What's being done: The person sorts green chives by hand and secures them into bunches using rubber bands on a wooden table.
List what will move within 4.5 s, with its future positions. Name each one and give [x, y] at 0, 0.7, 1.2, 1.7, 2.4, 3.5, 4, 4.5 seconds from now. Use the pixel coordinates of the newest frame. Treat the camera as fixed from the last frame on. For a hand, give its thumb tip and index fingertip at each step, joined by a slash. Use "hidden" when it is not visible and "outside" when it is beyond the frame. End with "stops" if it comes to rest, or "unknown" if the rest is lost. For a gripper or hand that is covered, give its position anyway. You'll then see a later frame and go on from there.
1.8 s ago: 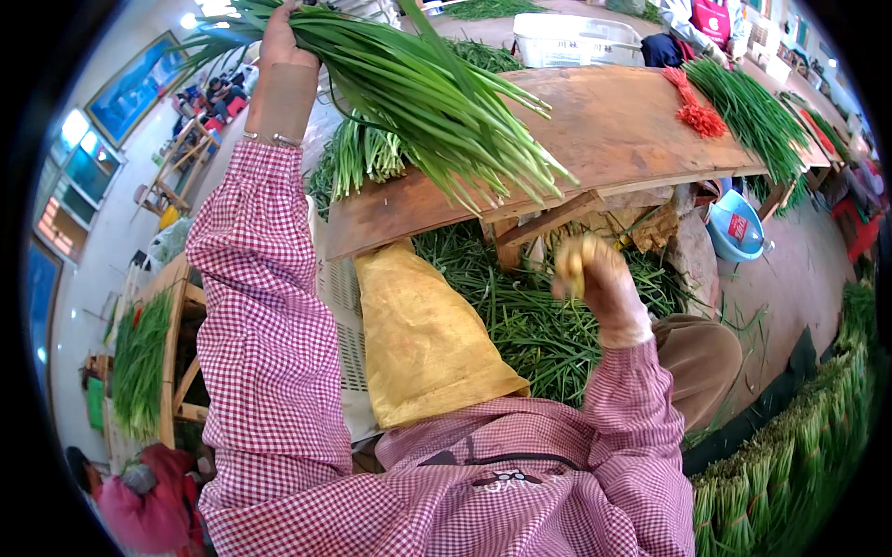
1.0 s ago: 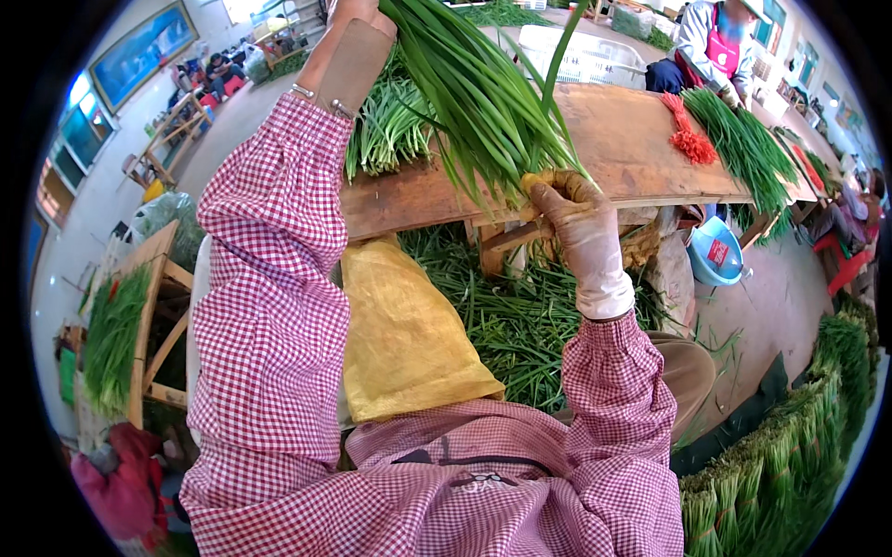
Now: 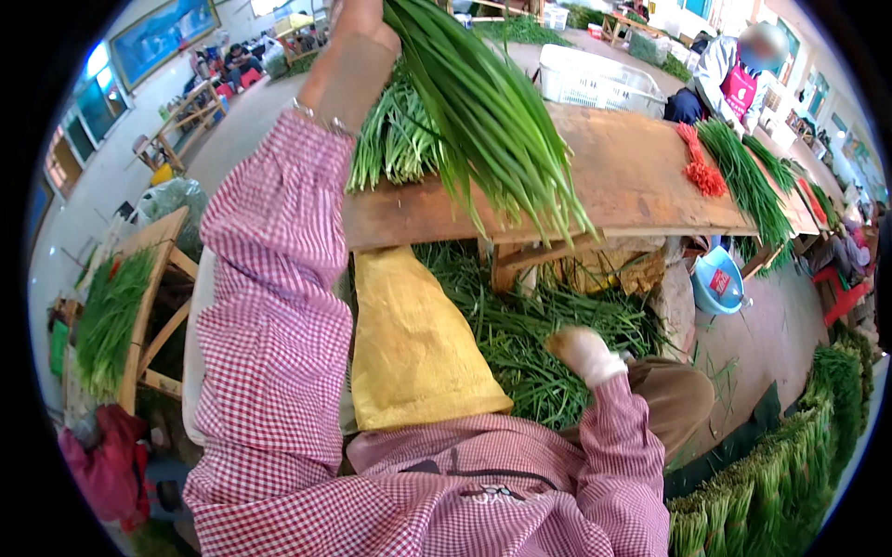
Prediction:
bunch of green chives: [474, 100] [638, 118] [646, 214] [584, 226] [417, 240] [384, 300] [383, 306] [376, 313]
left hand: outside [686, 58]/[656, 31] [658, 156]/[603, 94] [620, 184]/[616, 182] [336, 148]/[349, 141] [306, 244]/[311, 251] [304, 257]/[309, 259] [293, 267]/[291, 262]
right hand: [551, 333]/[557, 323] [591, 158]/[646, 88] [652, 191]/[624, 180] [587, 198]/[554, 195] [550, 293]/[525, 299] [489, 296]/[494, 292] [530, 314]/[527, 311] [475, 300]/[474, 313]

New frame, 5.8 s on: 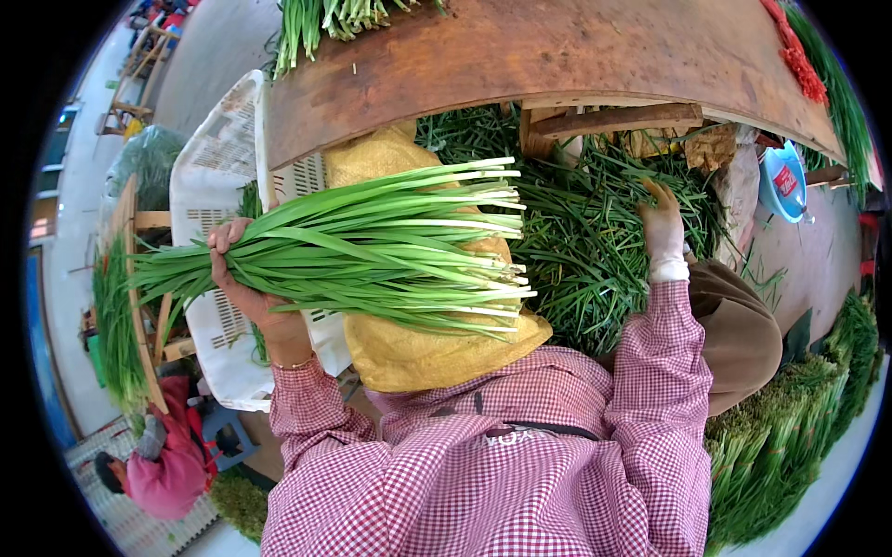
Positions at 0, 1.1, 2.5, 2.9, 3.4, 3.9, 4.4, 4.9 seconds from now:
bunch of green chives: [348, 251] [325, 226] [390, 218] [327, 175] [308, 195] [334, 188] [343, 187] [332, 196]
left hand: [216, 255]/[215, 247] [173, 243]/[166, 224] [319, 149]/[298, 139] [150, 181]/[149, 172] [121, 192]/[116, 180] [142, 186]/[142, 173] [142, 174]/[144, 155] [135, 180]/[137, 160]
right hand: [631, 186]/[630, 175] [541, 190]/[557, 201] [743, 186]/[720, 179] [765, 201]/[749, 182] [596, 181]/[582, 180] [630, 209]/[602, 183] [631, 173]/[566, 156] [645, 206]/[613, 188]

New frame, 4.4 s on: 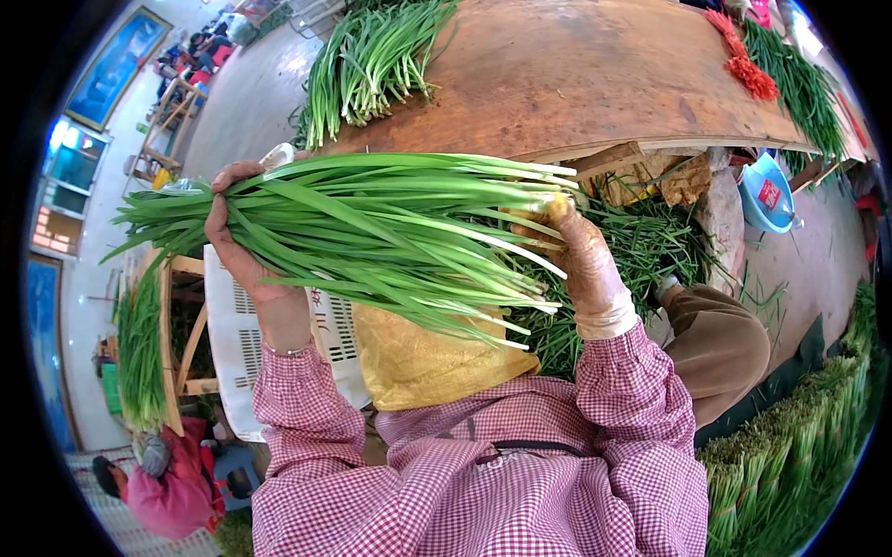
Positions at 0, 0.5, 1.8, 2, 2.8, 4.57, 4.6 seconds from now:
bunch of green chives: [360, 230] [352, 236] [346, 210] [333, 213] [347, 143] [354, 104] [353, 102]
left hand: [221, 200]/[223, 189] [214, 204]/[216, 191] [212, 170]/[210, 163] [204, 174]/[204, 165] [212, 94]/[234, 74] [231, 9]/[237, 15] [232, 7]/[238, 15]
right hand: [557, 202]/[519, 202] [575, 225]/[553, 218] [539, 231]/[518, 217] [562, 236]/[546, 224] [580, 167]/[550, 187] [552, 166]/[538, 156] [555, 171]/[540, 158]

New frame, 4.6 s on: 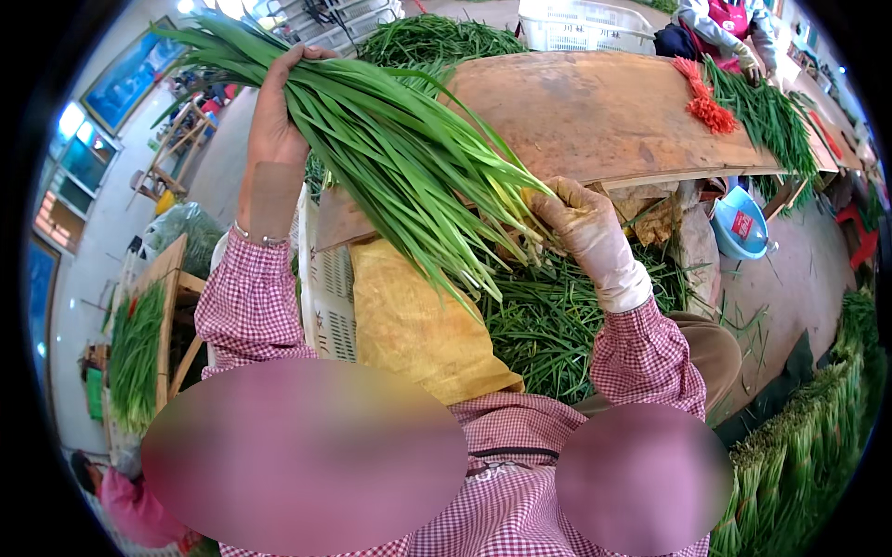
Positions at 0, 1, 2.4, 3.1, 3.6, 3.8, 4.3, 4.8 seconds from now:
bunch of green chives: [379, 143] [383, 151] [373, 153] [378, 141] [369, 151] [342, 148] [370, 113] [382, 81]
left hand: [297, 50]/[300, 58] [290, 58]/[292, 64] [282, 69]/[284, 78] [280, 56]/[285, 62] [269, 65]/[273, 68] [235, 77]/[242, 77] [252, 45]/[268, 42] [243, 11]/[254, 10]
right hand: [526, 199]/[517, 192] [540, 224]/[510, 213] [533, 212]/[522, 205] [518, 184]/[525, 160] [531, 184]/[532, 187] [579, 232]/[584, 235] [515, 220]/[507, 207] [553, 228]/[550, 211]

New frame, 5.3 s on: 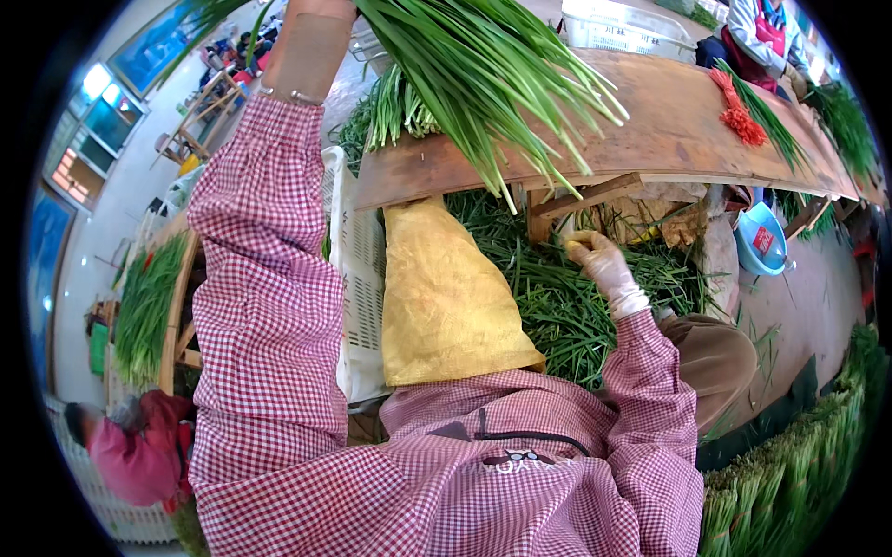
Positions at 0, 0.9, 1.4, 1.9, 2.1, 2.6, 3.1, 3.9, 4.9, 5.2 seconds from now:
bunch of green chives: [453, 53] [444, 62] [406, 91] [394, 100] [372, 100] [397, 106] [439, 109] [482, 111] [677, 90] [632, 117]
left hand: outside outside [261, 36]/[274, 40] [258, 46]/[266, 48] [246, 56]/[257, 50] [253, 59]/[262, 58] [293, 34]/[302, 40] [314, 28]/outside [612, 10]/[613, 19] [601, 34]/[610, 47]
right hand: [569, 242]/[567, 239] [537, 184]/[519, 163] [529, 266]/[528, 272] [479, 247]/[477, 250] [561, 296]/[563, 288] [504, 200]/[488, 179] [550, 166]/[529, 127] [561, 166]/[526, 153] [708, 178]/[669, 164] [690, 158]/[694, 148]

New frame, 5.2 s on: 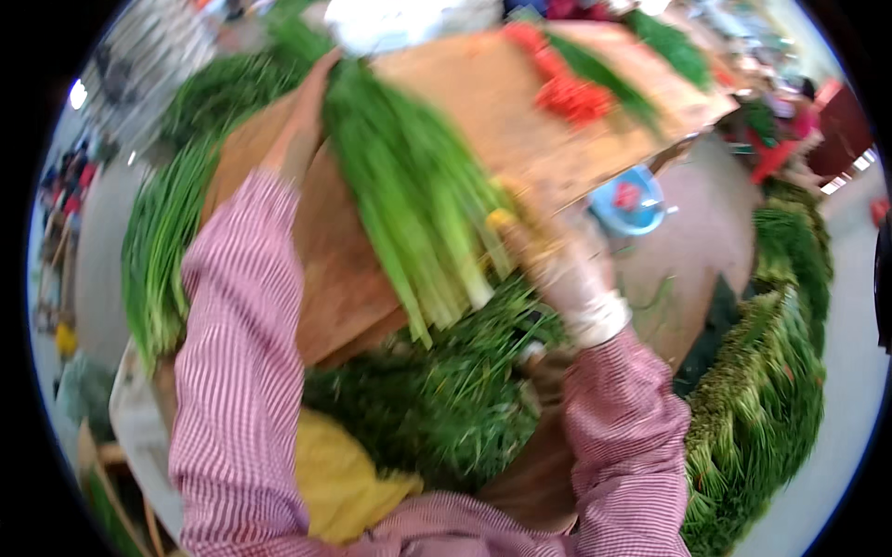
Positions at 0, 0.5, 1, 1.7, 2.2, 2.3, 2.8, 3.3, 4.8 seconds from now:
left hand: [324, 51]/[348, 59] [294, 175]/[276, 145] [378, 268]/[385, 258] [426, 202]/[476, 176] [432, 211]/[472, 176] [438, 213]/[472, 176] [436, 213]/[472, 178] [433, 210]/[471, 179] [355, 273]/[379, 253]
right hand: [499, 226]/[506, 189] [528, 217]/[528, 191] [498, 242]/[489, 221] [479, 274]/[459, 239] [477, 269]/[466, 249] [480, 269]/[472, 250] [487, 273]/[452, 250] [484, 272]/[462, 256] [447, 285]/[457, 270]

